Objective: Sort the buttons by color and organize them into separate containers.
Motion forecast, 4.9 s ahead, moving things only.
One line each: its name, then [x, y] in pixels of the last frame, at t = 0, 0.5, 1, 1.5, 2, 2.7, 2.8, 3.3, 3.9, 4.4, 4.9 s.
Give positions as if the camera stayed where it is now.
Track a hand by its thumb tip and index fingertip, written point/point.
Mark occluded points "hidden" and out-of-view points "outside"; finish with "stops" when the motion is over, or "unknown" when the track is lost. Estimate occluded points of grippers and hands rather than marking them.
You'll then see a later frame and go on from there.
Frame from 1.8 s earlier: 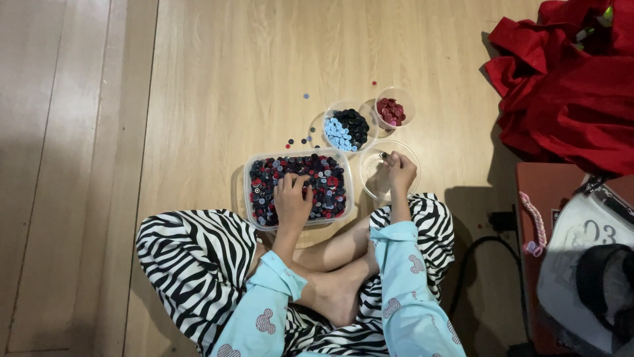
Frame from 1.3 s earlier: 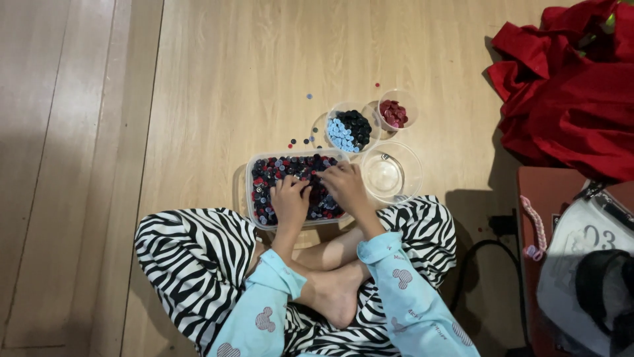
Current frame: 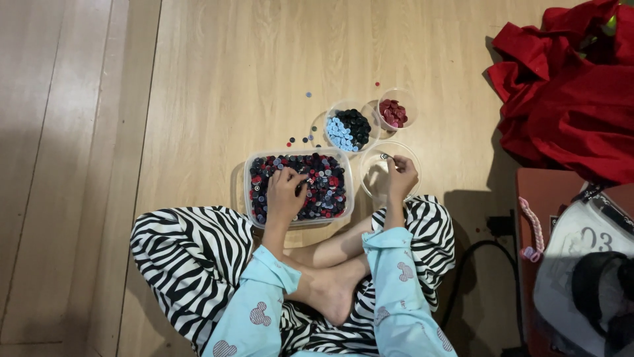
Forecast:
left hand: [304, 186]/[305, 179] [316, 180]/[310, 183] [266, 176]/[261, 163] [286, 171]/[284, 169] [311, 184]/[314, 172] [322, 185]/[319, 183] [320, 184]/[318, 183] [322, 189]/[326, 174] [315, 193]/[311, 184] [317, 184]/[313, 185] [321, 184]/[322, 180]
right hand: [388, 159]/[395, 157] [323, 181]/[324, 170] [357, 159]/[359, 156] [351, 161]/[352, 158] [339, 169]/[339, 167] [362, 166]/[365, 151] [352, 167]/[351, 157] [345, 170]/[343, 167] [387, 163]/[395, 153] [328, 176]/[327, 170] [330, 177]/[329, 175]

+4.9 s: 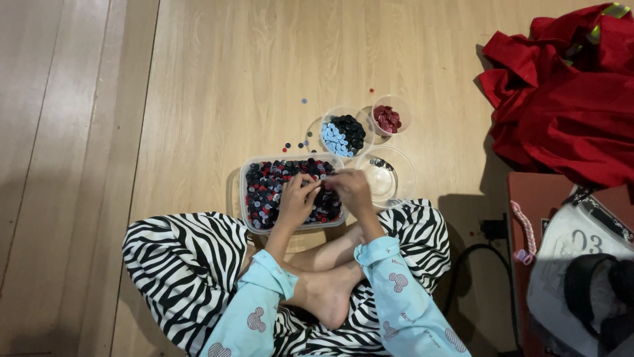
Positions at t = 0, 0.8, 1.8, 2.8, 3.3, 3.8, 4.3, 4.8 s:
left hand: [319, 188]/[320, 184] [306, 194]/[304, 192] [305, 185]/[310, 176] [316, 186]/[315, 186] [316, 193]/[315, 183] [319, 192]/[314, 187] [313, 186]/[315, 183] [304, 189]/[306, 183]
right hand: [327, 181]/[326, 179] [351, 171]/[351, 163] [344, 169]/[342, 167] [322, 187]/[322, 176] [354, 166]/[358, 165] [375, 164]/[385, 158] [321, 186]/[322, 177] [337, 173]/[338, 170]

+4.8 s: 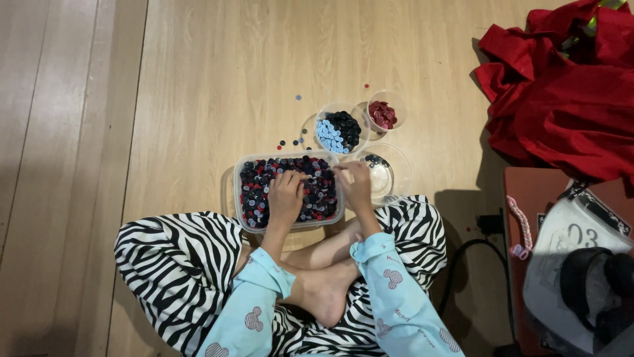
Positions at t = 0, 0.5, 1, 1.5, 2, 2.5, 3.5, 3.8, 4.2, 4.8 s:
dark gray button: hidden hidden [315, 179] [379, 164] hidden hidden hidden hidden hidden hidden
dark gray button: hidden hidden hidden hidden hidden hidden hidden [311, 179] [310, 181] [348, 166]
left hand: [301, 186]/[304, 180] [309, 190]/[306, 189] [314, 184]/[314, 184] [313, 201]/[309, 197] [312, 193]/[309, 195] [305, 183]/[308, 187] [290, 184]/[290, 183] [306, 182]/[308, 177] [301, 181]/[308, 174] [275, 187]/[267, 179]
right hand: [334, 169]/[335, 166] [358, 161]/[364, 153] [320, 182]/[320, 182] [377, 168]/[384, 157] [361, 180]/[374, 165] [346, 172]/[349, 163] [358, 165]/[361, 154] [319, 185]/[318, 174] [309, 196]/[310, 187] [349, 166]/[347, 165]

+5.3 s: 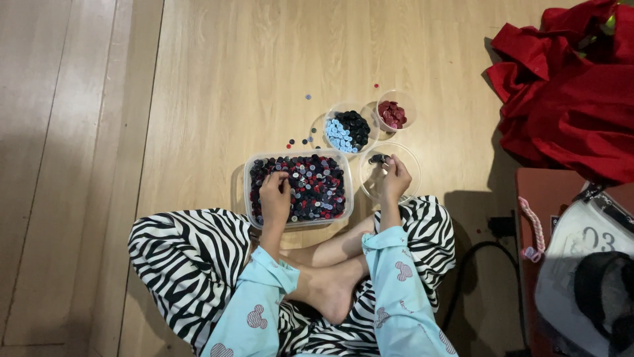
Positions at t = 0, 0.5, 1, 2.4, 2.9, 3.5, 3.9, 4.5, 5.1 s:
red button: hidden [312, 178] hidden [319, 179] [311, 177] [319, 180] [325, 181] [374, 193] [368, 193]
left hand: [284, 181]/[286, 176] [310, 179]/[300, 169] [320, 187]/[313, 174] [315, 182]/[307, 172] [307, 178]/[298, 172] [313, 182]/[302, 170] [324, 187]/[316, 175] [326, 190]/[320, 179] [316, 191]/[321, 186]
right hand: [392, 161]/[394, 155] [316, 191]/[316, 176] [325, 179]/[325, 176] [315, 186]/[316, 183] [308, 191]/[307, 186] [388, 165]/[394, 158] [322, 189]/[325, 179] [383, 191]/[374, 190] [375, 171]/[370, 169]

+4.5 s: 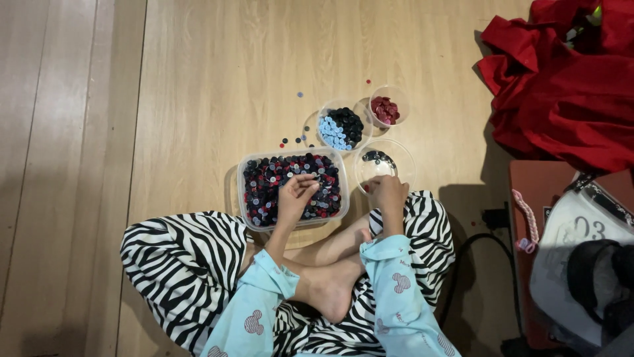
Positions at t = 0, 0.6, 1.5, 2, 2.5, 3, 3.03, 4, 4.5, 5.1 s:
left hand: [319, 186]/[313, 175] [309, 187]/[314, 182] [306, 192]/[305, 185] [296, 186]/[295, 177] [302, 188]/[300, 176] [304, 191]/[301, 170] [300, 189]/[297, 169] [278, 185]/[279, 183] [280, 188]/[280, 185] [307, 192]/[301, 190]
right hand: [376, 186]/[367, 185] [368, 166]/[362, 164] [307, 193]/[304, 185] [315, 184]/[318, 176] [313, 185]/[313, 179] [310, 189]/[306, 186] [317, 184]/[313, 182] [330, 176]/[327, 175] [294, 193]/[296, 186] [308, 182]/[307, 179]

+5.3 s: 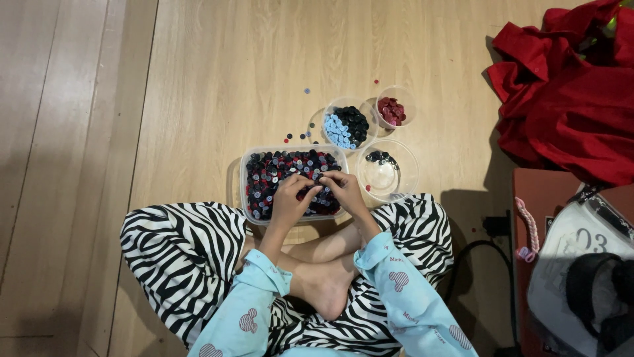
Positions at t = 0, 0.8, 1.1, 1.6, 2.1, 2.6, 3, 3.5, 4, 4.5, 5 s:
black button: [318, 178] [384, 157] [385, 157] [389, 155] hidden hidden hidden hidden hidden hidden hidden
left hand: [320, 187]/[314, 184] [313, 184]/[316, 180] [312, 182]/[315, 179] [309, 183]/[314, 178] [306, 186]/[306, 178] [299, 186]/[296, 183] [292, 174]/[289, 175] [302, 176]/[301, 182] [306, 179]/[306, 182] [309, 184]/[305, 183] [300, 186]/[296, 184]
right hand: [321, 177]/[318, 175] [384, 156]/[385, 157] [385, 159]/[389, 156] [392, 158]/[396, 153] [370, 157]/[371, 154] [314, 202]/[309, 194] [320, 181]/[316, 173] [322, 180]/[316, 173] [321, 182]/[316, 168] [344, 166]/[344, 164] [355, 167]/[355, 163]

